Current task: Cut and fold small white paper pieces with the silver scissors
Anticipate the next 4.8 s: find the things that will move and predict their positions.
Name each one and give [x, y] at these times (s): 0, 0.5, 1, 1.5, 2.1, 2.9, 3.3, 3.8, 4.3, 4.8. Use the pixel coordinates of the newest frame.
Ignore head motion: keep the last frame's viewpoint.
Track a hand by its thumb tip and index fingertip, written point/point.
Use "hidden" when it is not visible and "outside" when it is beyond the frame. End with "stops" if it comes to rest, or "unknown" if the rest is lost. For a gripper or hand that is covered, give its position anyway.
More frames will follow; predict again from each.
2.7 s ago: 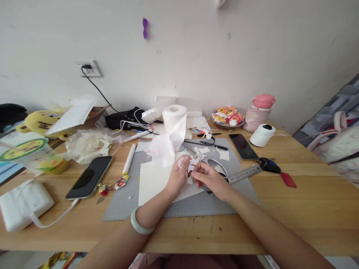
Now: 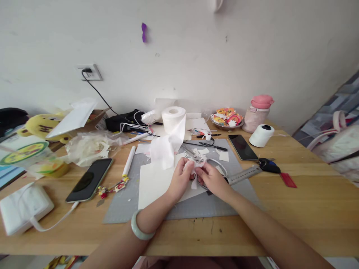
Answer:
small white paper piece: [195, 172] [197, 170] [194, 172] [196, 170] [199, 167] [202, 164] [202, 163] [203, 165] stops
left hand: [194, 161]/[190, 168] [196, 163]/[197, 165] [189, 159]/[197, 164] [197, 167]/[197, 159] [197, 169]/[200, 160] [197, 169]/[201, 160] [197, 169]/[200, 159] [199, 170]/[202, 160] [200, 171]/[203, 161] [200, 173]/[207, 165]
right hand: [194, 168]/[197, 173] [198, 165]/[201, 170] [196, 165]/[201, 172] [197, 166]/[199, 175] [200, 169]/[202, 174] [205, 168]/[207, 173] [204, 167]/[206, 172] [204, 169]/[206, 176] stops

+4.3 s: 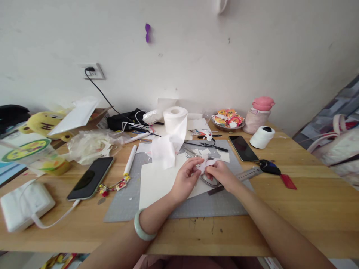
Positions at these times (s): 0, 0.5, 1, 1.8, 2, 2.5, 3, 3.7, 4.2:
right hand: [206, 171]/[208, 176] [206, 171]/[207, 176] [205, 169]/[206, 174] [207, 166]/[209, 169] [206, 168]/[207, 170] [205, 168]/[205, 170] [206, 167]/[208, 169] stops

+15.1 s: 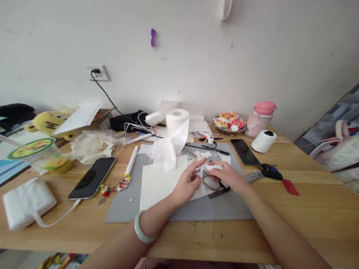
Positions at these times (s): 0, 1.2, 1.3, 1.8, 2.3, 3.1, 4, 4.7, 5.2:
right hand: [209, 170]/[208, 168] [201, 171]/[203, 176] [202, 172]/[204, 176] [204, 171]/[206, 173] [205, 170]/[207, 173] [204, 172]/[207, 176] stops

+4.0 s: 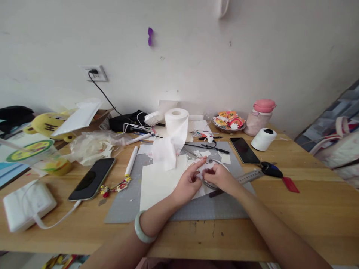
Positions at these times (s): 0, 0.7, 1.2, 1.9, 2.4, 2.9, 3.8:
left hand: [201, 181]/[207, 159] [202, 179]/[206, 158] [202, 180]/[207, 158] [203, 179]/[206, 158] [201, 180]/[206, 158] [201, 178]/[205, 156] [201, 175]/[200, 154]
right hand: [202, 173]/[207, 176] [204, 171]/[210, 175] [204, 172]/[209, 175] [204, 172]/[212, 176] [205, 172]/[210, 174] [205, 171]/[208, 175] [208, 165]/[208, 170]

